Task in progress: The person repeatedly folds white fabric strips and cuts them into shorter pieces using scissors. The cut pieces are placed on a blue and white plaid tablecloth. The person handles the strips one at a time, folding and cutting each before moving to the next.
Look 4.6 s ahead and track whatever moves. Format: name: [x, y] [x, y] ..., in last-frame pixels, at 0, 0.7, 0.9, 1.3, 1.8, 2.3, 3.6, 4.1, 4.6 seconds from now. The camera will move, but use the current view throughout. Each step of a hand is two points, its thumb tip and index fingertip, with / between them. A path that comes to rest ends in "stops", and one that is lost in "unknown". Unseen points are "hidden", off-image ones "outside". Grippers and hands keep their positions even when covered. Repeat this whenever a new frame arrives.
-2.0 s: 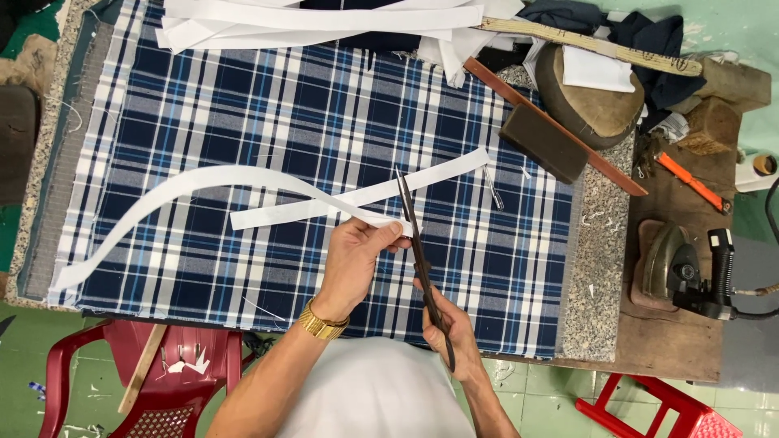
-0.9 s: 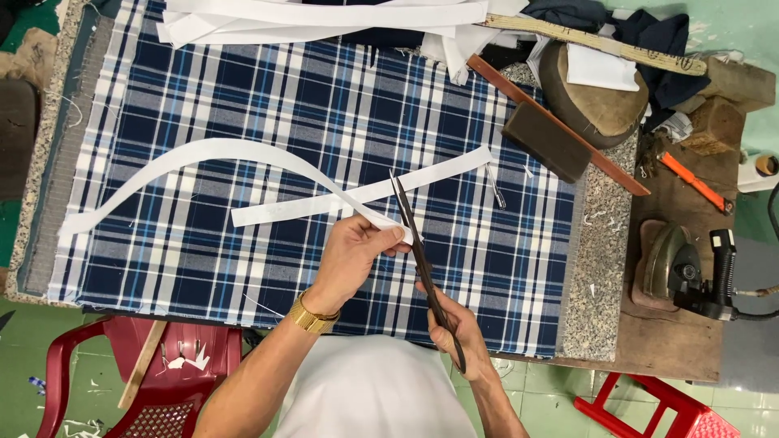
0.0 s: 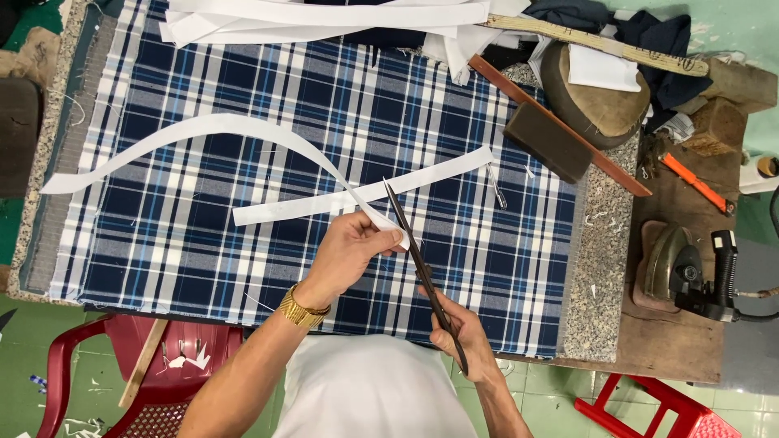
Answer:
large dark tailor's scissors: [422, 270] [424, 275] [424, 275] [424, 276] [429, 277] [439, 274] [539, 244] stops
white fabric strip with rounded end: [237, 123] [243, 95] [241, 95] [254, 86] [260, 80] [295, 61] [313, 201] [304, 215] [298, 216]
left hand: [402, 235]/[404, 237] [401, 236]/[405, 239] [401, 238]/[404, 239] [402, 238]/[403, 242] [404, 239]/[404, 243] [400, 236]/[391, 241] [396, 254]/[401, 258] [402, 287]/[403, 258] [412, 289]/[416, 255]
right hand: [431, 333]/[419, 287] [432, 334]/[420, 291] [431, 334]/[420, 291] [431, 334]/[421, 292] [433, 331]/[424, 293] [433, 311]/[441, 281] [517, 281]/[545, 262] [517, 281]/[536, 266] [517, 281]/[535, 264]

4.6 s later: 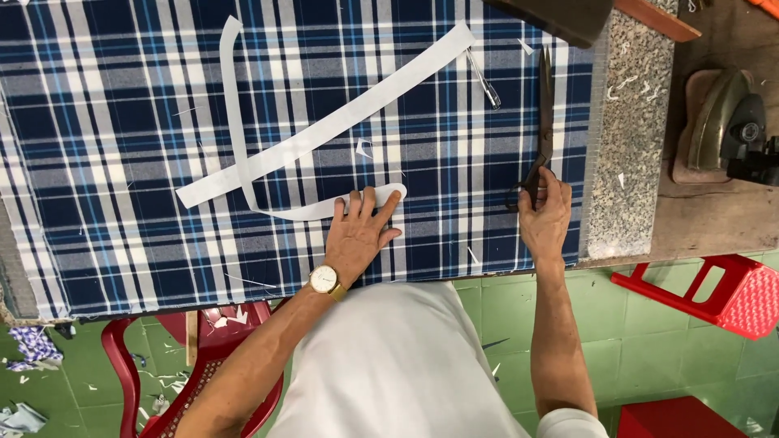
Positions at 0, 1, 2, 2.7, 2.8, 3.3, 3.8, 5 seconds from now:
large dark tailor's scissors: [544, 141] [543, 172] [462, 242] [461, 237] [461, 237] [458, 236] [460, 237] [542, 165]
white fabric strip with rounded end: [246, 185] [230, 180] [261, 131] [261, 133] [262, 133] [261, 133] [262, 133] [245, 180]
left hand: [400, 232]/[397, 194] [378, 227]/[376, 196] [371, 230]/[375, 197] [371, 229]/[376, 196] [371, 230]/[376, 197] [371, 230]/[376, 197] [371, 230]/[376, 197] [388, 234]/[382, 197]
right hand: [523, 193]/[543, 169] [530, 218]/[544, 187] [488, 276]/[478, 256] [483, 272]/[477, 247] [482, 272]/[477, 247] [478, 272]/[473, 246] [481, 272]/[477, 248] [522, 216]/[545, 192]

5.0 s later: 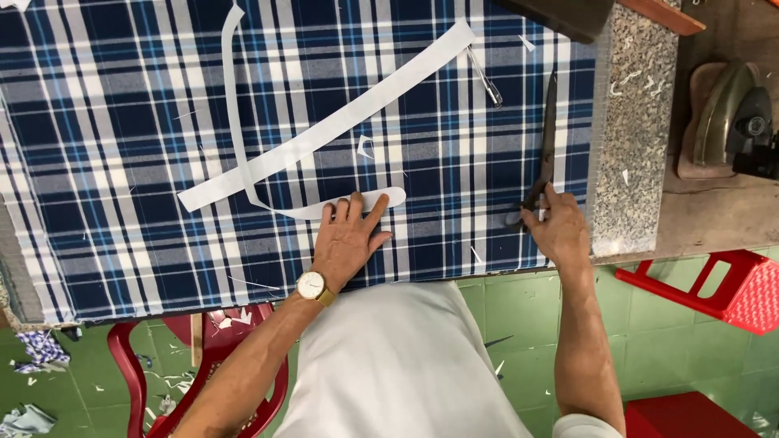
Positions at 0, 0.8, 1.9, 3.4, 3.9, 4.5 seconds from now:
white fabric strip with rounded end: [247, 183] [250, 184] [267, 212] [275, 211] [281, 253] [278, 235]
left hand: [392, 235]/[385, 198] [392, 235]/[387, 198] [378, 221]/[376, 229] [385, 221]/[392, 216] [389, 240]/[393, 222] [398, 245]/[387, 205]
right hand: [526, 215]/[549, 191] [382, 161]/[383, 161] [423, 232]/[433, 194] [426, 239]/[435, 209] [426, 236]/[431, 204] [423, 242]/[428, 208]

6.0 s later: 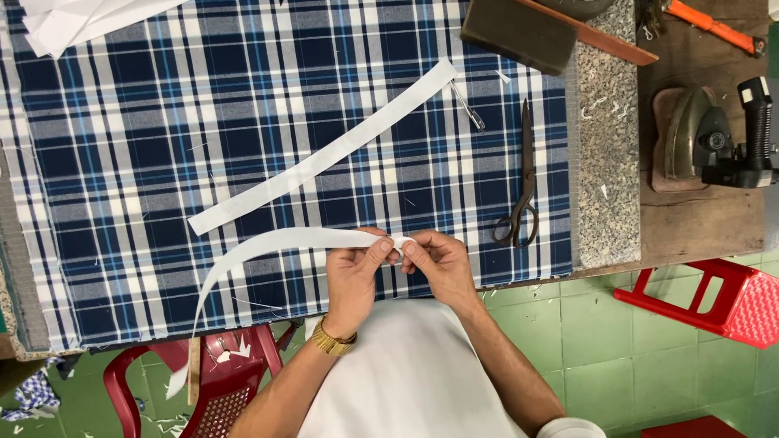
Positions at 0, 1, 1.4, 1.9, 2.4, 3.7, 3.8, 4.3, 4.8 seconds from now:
large dark tailor's scissors: [528, 183] [528, 183] [523, 187] [524, 188] [400, 249] [372, 242] stops
white fabric strip with rounded end: [253, 246] [261, 211] [206, 223] [159, 225] [143, 231] [155, 244] stops
left hand: [390, 242]/[388, 234] [396, 238]/[400, 240] [369, 224]/[376, 225] [342, 207]/[349, 206] [343, 202]/[343, 211] [338, 203]/[341, 213] [338, 203]/[342, 211] stops
right hand: [406, 245]/[400, 247] [404, 242]/[399, 242] [503, 229]/[505, 213] [518, 234]/[533, 204] [427, 303]/[401, 253] [392, 306]/[382, 243] [393, 304]/[382, 244] [399, 305]/[387, 246] [401, 305]/[390, 246]

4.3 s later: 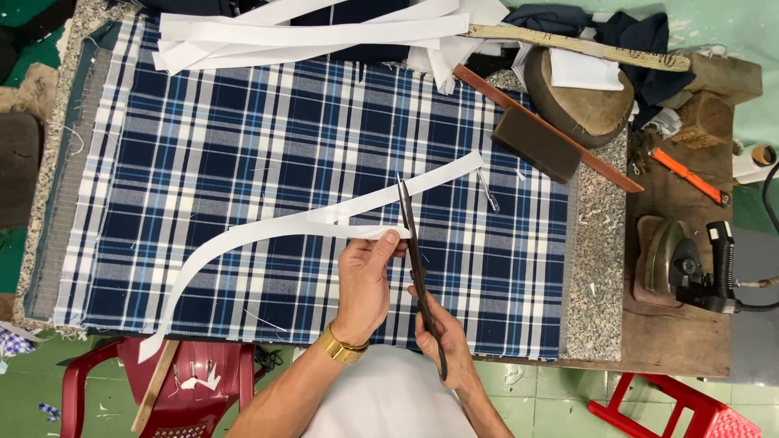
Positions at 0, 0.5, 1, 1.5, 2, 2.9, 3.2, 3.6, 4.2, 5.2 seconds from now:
white fabric strip with rounded end: [243, 232] [240, 234] [244, 229] [243, 220] [250, 213] [239, 188] [236, 188] [243, 174] [241, 162] [273, 116]
right hand: [421, 335]/[410, 286] [422, 336]/[413, 287] [425, 334]/[413, 285] [428, 338]/[415, 286] [429, 334]/[417, 284] [425, 335]/[415, 289] [425, 335]/[415, 289] [423, 335]/[415, 290] [425, 337]/[415, 292] [434, 322]/[430, 288]

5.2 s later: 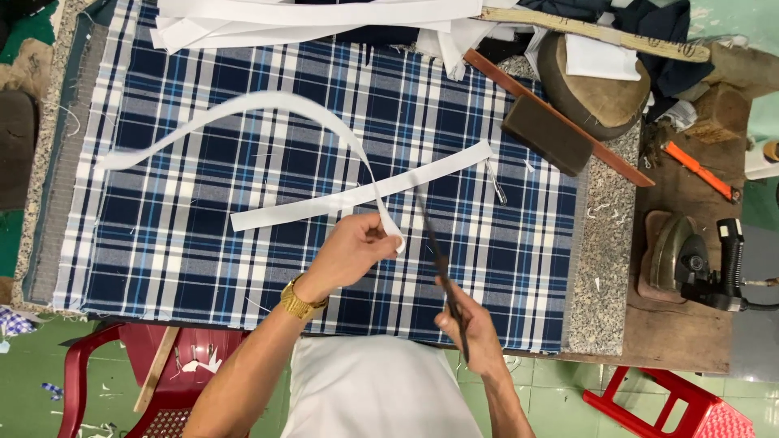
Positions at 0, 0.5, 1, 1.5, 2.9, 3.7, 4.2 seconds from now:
large dark tailor's scissors: [439, 264] [534, 262] [541, 243] stops
white fabric strip with rounded end: [278, 100] [281, 127] [281, 127] [272, 224] [258, 235] [306, 152] [306, 152]
white fabric strip with square ends: [364, 193] [364, 193] [364, 193] [364, 193] [367, 193] [344, 221] [332, 239]
left hand: [401, 240]/[398, 245] [365, 252]/[366, 236] [375, 224]/[379, 226] [373, 254]/[378, 250] [347, 256]/[356, 239] [412, 234]/[422, 228] [377, 236]/[388, 233]
right hand: [439, 316]/[435, 280] [503, 283]/[517, 286] [511, 279]/[534, 269] [434, 244]/[428, 225] [460, 184]/[452, 165] [433, 244]/[424, 239] [464, 295]/[483, 250]

